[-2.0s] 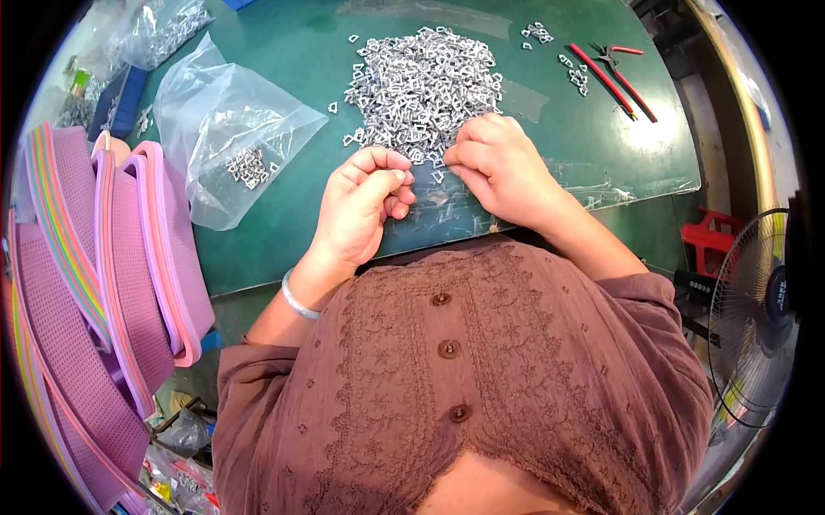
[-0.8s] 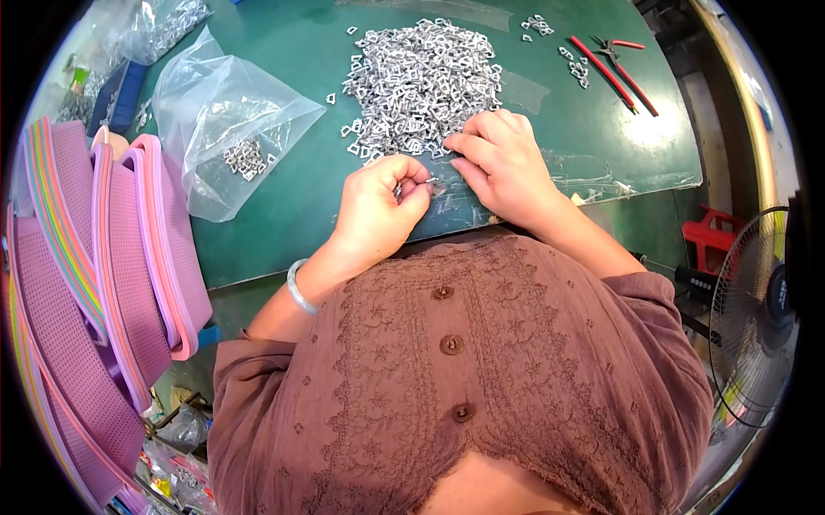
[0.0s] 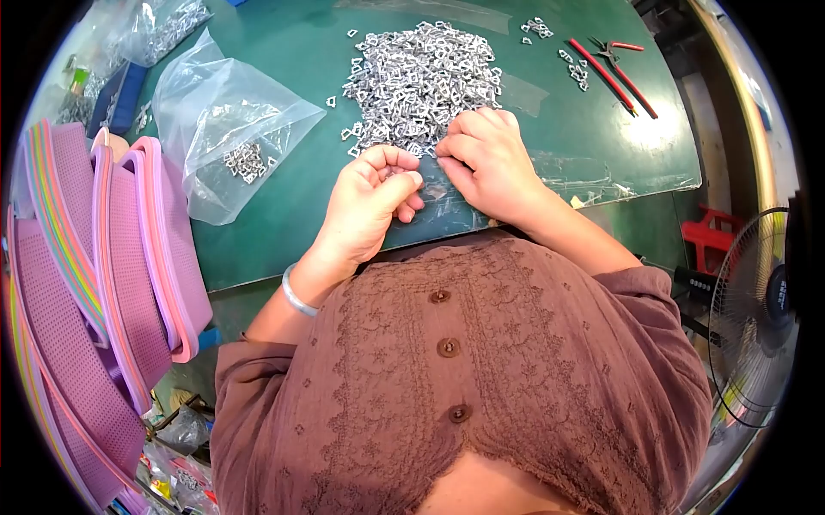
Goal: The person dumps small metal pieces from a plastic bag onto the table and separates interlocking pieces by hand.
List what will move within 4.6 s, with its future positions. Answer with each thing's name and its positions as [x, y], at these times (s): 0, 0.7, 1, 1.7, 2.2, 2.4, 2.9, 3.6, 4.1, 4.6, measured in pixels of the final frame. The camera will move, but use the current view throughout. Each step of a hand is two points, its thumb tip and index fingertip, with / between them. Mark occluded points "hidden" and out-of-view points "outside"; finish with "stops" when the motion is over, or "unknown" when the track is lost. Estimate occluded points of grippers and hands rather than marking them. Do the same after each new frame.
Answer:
handful of small metal pieces: [388, 173] [403, 176] [405, 176] hidden hidden hidden hidden [426, 180] [424, 186] [427, 180]
small silver metal clasp: hidden hidden hidden [455, 156] [456, 162] [456, 162] [457, 165] [470, 165] [433, 175] hidden
left hand: [415, 174]/[416, 163] [441, 173]/[435, 167] [444, 172]/[433, 167] [446, 160]/[448, 167] [449, 169]/[451, 163] [450, 173]/[453, 164] [448, 172]/[452, 167] [459, 173]/[458, 168] [430, 158]/[437, 158] [472, 159]/[472, 165]
right hand: [446, 163]/[444, 155] [458, 167]/[459, 159] [469, 163]/[470, 156] [471, 167]/[470, 158] [484, 159]/[484, 144] [484, 160]/[482, 150] [492, 159]/[492, 150] [483, 168]/[487, 160] [490, 159]/[490, 151] [489, 164]/[487, 153]

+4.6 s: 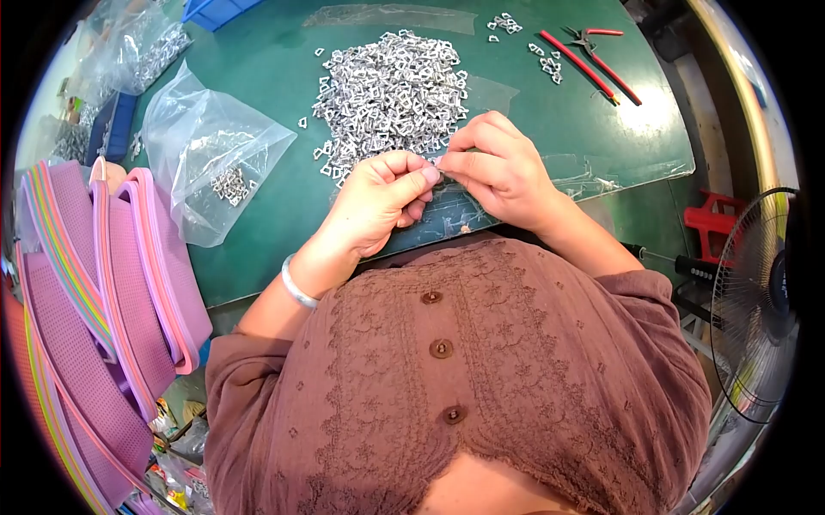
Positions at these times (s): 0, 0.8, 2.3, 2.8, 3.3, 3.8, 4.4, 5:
handful of small metal pieces: [390, 195] [395, 185] [379, 200] [389, 176] [383, 187] [376, 200] [379, 179] [383, 161]
small silver metal clasp: [436, 162] [436, 171] [389, 175] hidden hidden hidden hidden hidden
small silver metal clasp: hidden hidden [429, 164] [427, 165] [425, 171] [383, 187] hidden hidden
left hand: [434, 170]/[435, 175] [432, 178]/[435, 175] [387, 173]/[382, 174] [421, 173]/[419, 163] [416, 178]/[415, 173] [384, 173]/[378, 164] [411, 174]/[410, 170] [412, 158]/[412, 157]
right hand: [451, 173]/[446, 163] [449, 176]/[440, 143] [441, 169]/[446, 164] [441, 170]/[450, 163] [443, 171]/[446, 160] [439, 168]/[440, 162] [438, 166]/[443, 161] [446, 128]/[444, 118]

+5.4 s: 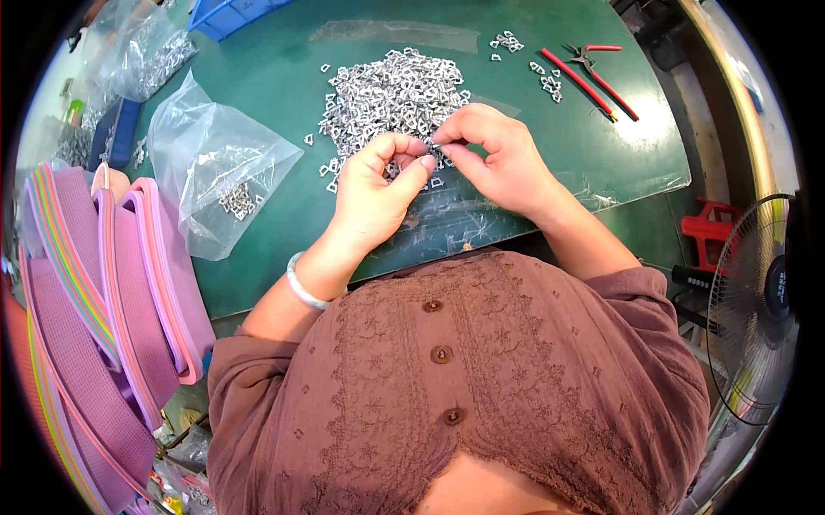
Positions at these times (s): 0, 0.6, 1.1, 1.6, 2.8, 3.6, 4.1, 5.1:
handful of small metal pieces: [392, 169] [397, 174] [392, 168] [394, 174] [383, 182] [380, 170] [381, 174] [373, 160]
small silver metal clasp: hidden hidden hidden hidden hidden [418, 140] [413, 156] hidden
left hand: [429, 161]/[426, 151] [432, 163]/[432, 152] [427, 160]/[426, 154] [427, 166]/[423, 160] [392, 148]/[403, 143] [415, 155]/[414, 153] [412, 162]/[410, 162] [408, 149]/[404, 146]
right hand: [449, 148]/[446, 139] [447, 150]/[433, 108] [448, 158]/[442, 133] [448, 160]/[447, 151] [435, 131]/[430, 124] [436, 141]/[434, 127] [427, 130]/[423, 120] [416, 141]/[405, 130]

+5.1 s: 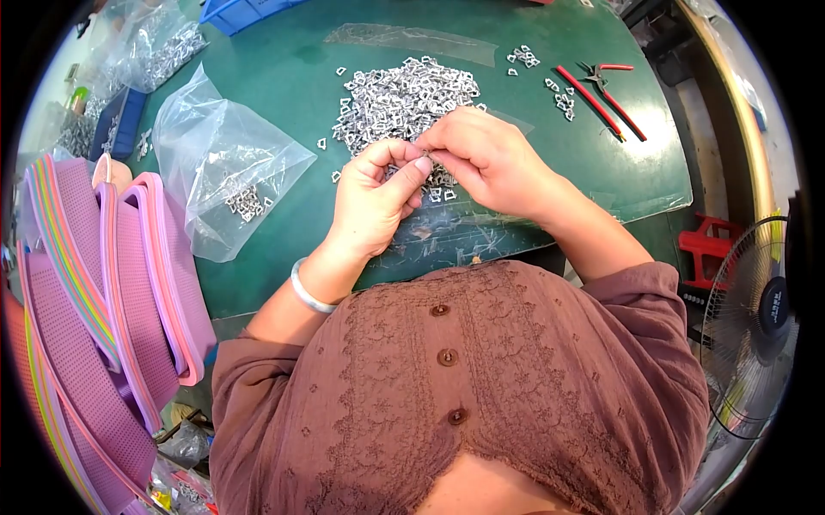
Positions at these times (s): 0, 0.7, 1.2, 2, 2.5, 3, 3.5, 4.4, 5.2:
handful of small metal pieces: [391, 171] [386, 176] [392, 197] [397, 193] [396, 194] [393, 198] [384, 197] stops
small silver metal clasp: hidden hidden [434, 142] [423, 156] [420, 158] [407, 179] hidden hidden hidden
left hand: [426, 163]/[423, 159] [421, 171]/[419, 162] [402, 171]/[395, 166] [408, 153]/[412, 159] [404, 153]/[411, 171] [395, 164]/[392, 178] [390, 163]/[400, 165] [391, 155]/[396, 164] [410, 178]/[412, 174]
right hand: [436, 156]/[426, 144] [438, 143]/[435, 131] [440, 146]/[433, 126] [433, 156]/[420, 135] [434, 156]/[427, 153] [441, 136]/[433, 124] [425, 141]/[418, 134] [435, 141]/[427, 130] [435, 164]/[433, 161]

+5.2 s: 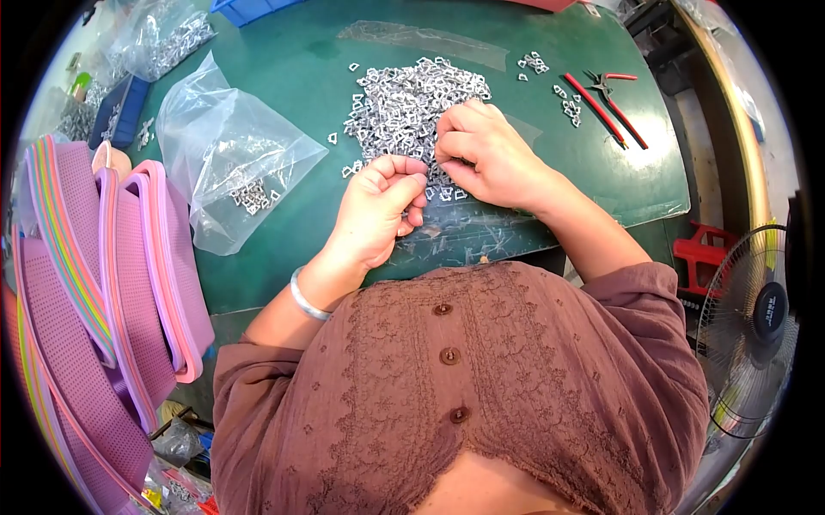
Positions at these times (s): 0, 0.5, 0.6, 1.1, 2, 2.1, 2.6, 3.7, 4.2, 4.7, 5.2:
handful of small metal pieces: [400, 188] [401, 186] [402, 188] [407, 207] [391, 209] [390, 212] [403, 216] [383, 217] [381, 217] hidden hidden
small silver metal clasp: hidden [443, 168] [441, 170] [438, 177] [407, 189] [399, 202] hidden hidden hidden hidden hidden
left hand: [424, 176]/[426, 172] [438, 178]/[438, 174] [438, 178]/[440, 176] [424, 168]/[429, 177] [397, 180]/[396, 179] [395, 185]/[396, 181] [419, 175]/[432, 187] [392, 181]/[398, 183] [391, 180]/[398, 182] unknown
right hand: [449, 163]/[448, 160] [449, 166]/[442, 150] [451, 166]/[440, 145] [451, 175]/[442, 164] [448, 177]/[441, 170] [444, 176]/[440, 168] [444, 179]/[444, 172] [427, 160]/[426, 148] [419, 162]/[420, 151] [418, 163]/[413, 153] [427, 163]/[427, 149]

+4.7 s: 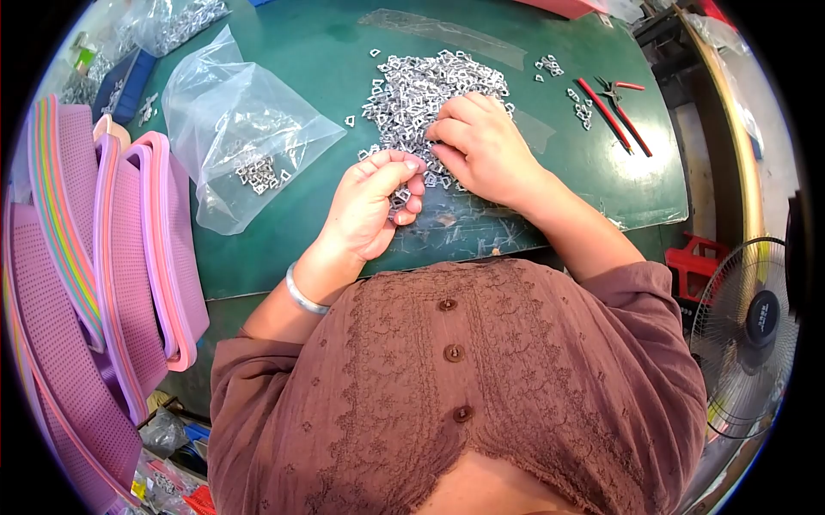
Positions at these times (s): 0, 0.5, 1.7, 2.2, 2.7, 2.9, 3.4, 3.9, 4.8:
interlocked silver metal clasps: hidden [446, 142] [432, 159] [431, 158] [427, 160] [430, 160] [429, 156] [435, 163] [428, 165]
right hand: [440, 150]/[435, 139] [450, 150]/[450, 137] [447, 165]/[445, 152] [447, 159]/[449, 151] [448, 161]/[446, 152] [447, 159]/[445, 153] [444, 158]/[440, 155] [446, 165]/[441, 151] [447, 169]/[446, 159]

